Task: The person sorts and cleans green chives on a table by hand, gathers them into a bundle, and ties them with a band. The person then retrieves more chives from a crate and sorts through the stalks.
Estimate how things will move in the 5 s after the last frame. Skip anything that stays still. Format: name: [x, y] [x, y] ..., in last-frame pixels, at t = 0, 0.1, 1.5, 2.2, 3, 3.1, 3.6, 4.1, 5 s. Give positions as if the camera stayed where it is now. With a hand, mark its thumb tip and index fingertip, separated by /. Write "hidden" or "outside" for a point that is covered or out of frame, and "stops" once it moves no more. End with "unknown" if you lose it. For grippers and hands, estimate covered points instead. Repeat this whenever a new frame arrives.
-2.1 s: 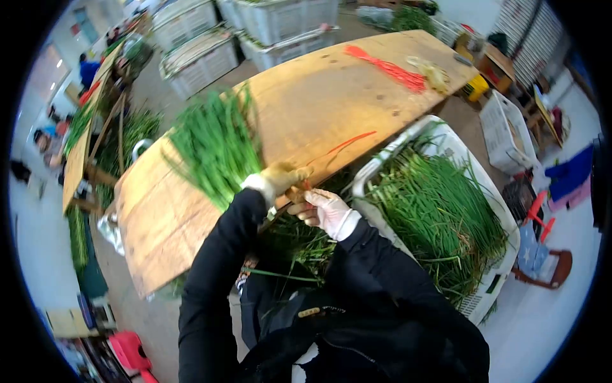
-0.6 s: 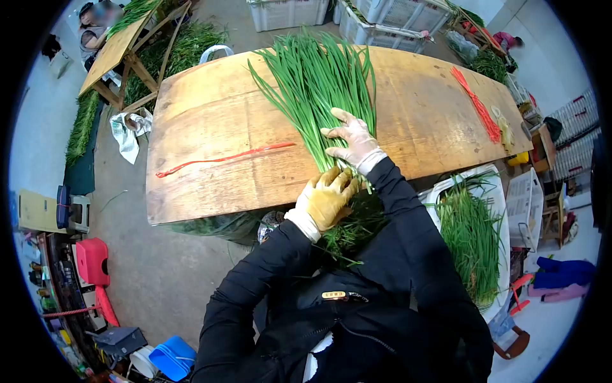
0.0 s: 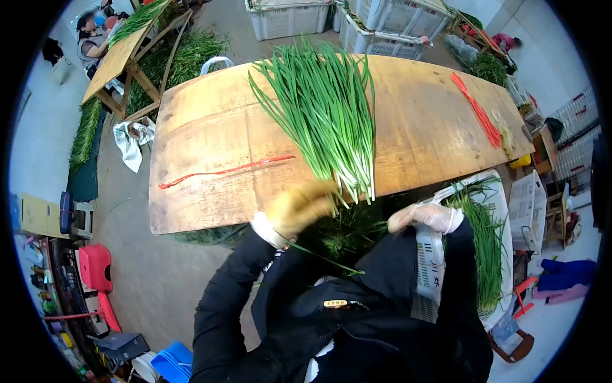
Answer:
bunch of green chives: [323, 117] [323, 117] [458, 94] [389, 145] [382, 156] [382, 157] [382, 160] [382, 152] [414, 93]
left hand: [326, 207]/[329, 177] [291, 149]/[275, 130] [460, 113]/[456, 82] [376, 100]/[358, 104] [367, 209]/[361, 202] [371, 216]/[364, 203] [369, 231]/[362, 214] [400, 178]/[395, 174] [424, 116]/[415, 109]
right hand: [413, 205]/[396, 217] [432, 161]/[411, 164] [430, 120]/[413, 80] [399, 199]/[370, 195] [371, 216]/[364, 214] [371, 219]/[364, 215] [374, 220]/[366, 218] [380, 245]/[416, 202] [379, 173]/[380, 164]

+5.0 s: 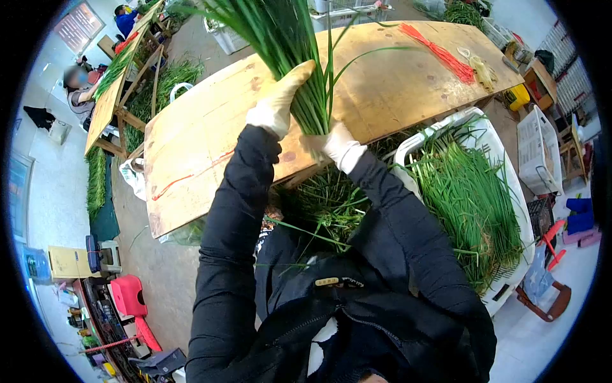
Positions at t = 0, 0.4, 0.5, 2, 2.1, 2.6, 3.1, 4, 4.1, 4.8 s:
bunch of green chives: [292, 53] [313, 105] [313, 107] [301, 127] [302, 128] [307, 125] [312, 125] [181, 150] [182, 152] [185, 155]
left hand: [305, 68]/[310, 65] [309, 149]/[310, 155] [313, 153]/[315, 161] [306, 168]/[338, 162] [305, 167]/[339, 162] [319, 170]/[340, 165] [339, 183]/[340, 173] [173, 197]/[158, 179] [177, 198]/[159, 180] [176, 187]/[158, 169]
right hand: [301, 136]/[305, 128] [321, 163]/[313, 164] [320, 166]/[312, 166] [354, 219]/[358, 222] [367, 200]/[366, 199] [336, 184]/[343, 193] [355, 199]/[347, 205] [154, 132]/[155, 135] [161, 139]/[163, 141] [201, 147]/[207, 140]

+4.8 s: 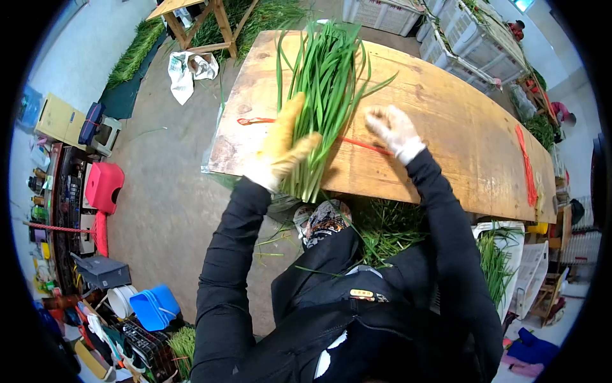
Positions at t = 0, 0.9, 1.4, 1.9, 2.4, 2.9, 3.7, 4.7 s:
bunch of green chives: [318, 103] [325, 92] stops
bunch of green chives with withered leaves: hidden hidden hidden hidden hidden [482, 323] [482, 332] [478, 338]
left hand: [313, 140]/[298, 100] [284, 130]/[297, 101] [333, 170]/[334, 126] [327, 156]/[338, 126] [418, 218]/[434, 203] [487, 281]/[500, 271] [484, 337]/[486, 331] [460, 348]/[456, 346]
right hand: [368, 119]/[370, 114] [368, 115]/[368, 110] [351, 62]/[356, 62] [405, 256]/[397, 253] [431, 251]/[430, 241] [442, 356]/[464, 346] [454, 356]/[461, 347] [438, 365]/[438, 362]

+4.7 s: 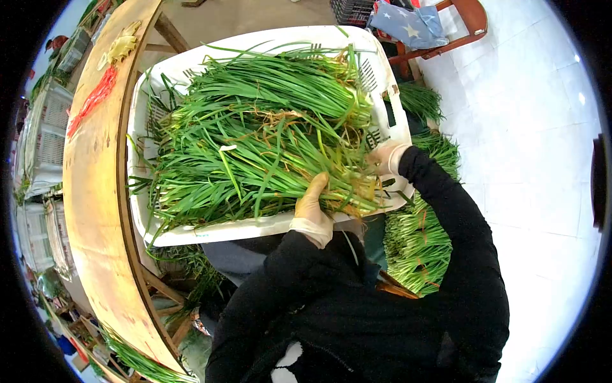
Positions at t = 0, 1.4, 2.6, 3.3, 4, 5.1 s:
bunch of green chives with withered leaves: [282, 172] [255, 203] hidden [108, 285] [107, 281] [103, 278]
left hand: [322, 176]/[324, 172] [274, 240]/[295, 229] unknown
right hand: [374, 172]/[373, 160] [328, 228]/[339, 221] [330, 170]/[328, 154] [143, 268]/[152, 251] [122, 253]/[118, 220] [104, 234]/[113, 219]

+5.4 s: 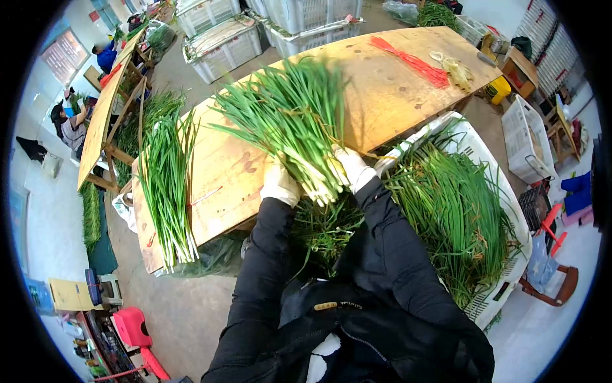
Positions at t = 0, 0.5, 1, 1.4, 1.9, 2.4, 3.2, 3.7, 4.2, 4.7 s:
bunch of green chives with withered leaves: [292, 123] [285, 128] [285, 128] [285, 128] [285, 128] [290, 135] [231, 84] [215, 73] [182, 122] [315, 129]
left hand: [279, 149]/[288, 147] [272, 158]/[249, 135] [349, 196]/[349, 161] [332, 193]/[346, 175] [204, 139]/[200, 145] [283, 102]/[288, 105] outside outside outside [304, 224]/[285, 157]
right hand: [333, 144]/[324, 150] [352, 113]/[347, 110] [316, 110]/[314, 108] [361, 244]/[351, 238] [392, 104]/[385, 114] [281, 112]/[297, 118] [226, 38]/[224, 10] outside outside unknown

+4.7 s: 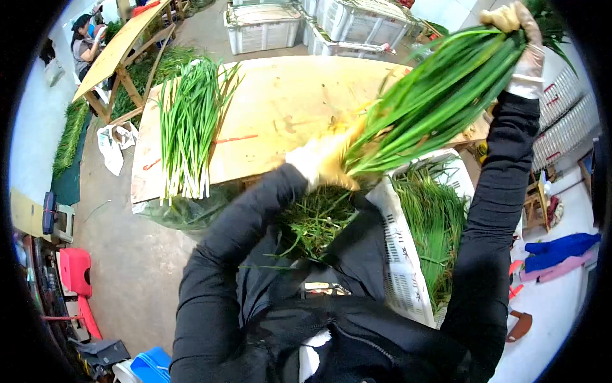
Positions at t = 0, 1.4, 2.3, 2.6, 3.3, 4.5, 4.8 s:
bunch of green chives with withered leaves: [440, 96] [406, 150] [420, 119] [413, 115] [403, 116] [413, 140] [406, 151]
left hand: [351, 179]/[357, 120] [321, 224]/[328, 222] [330, 234]/[332, 236] [345, 216]/[329, 190] [369, 185]/[363, 178] [347, 178]/[345, 168] [340, 180]/[336, 163]
right hand: [521, 10]/[524, 30] [488, 116]/[488, 102] [491, 76]/[492, 64] [492, 72]/[496, 55] [475, 77]/[477, 58] [493, 71]/[490, 72] [493, 85]/[493, 90]

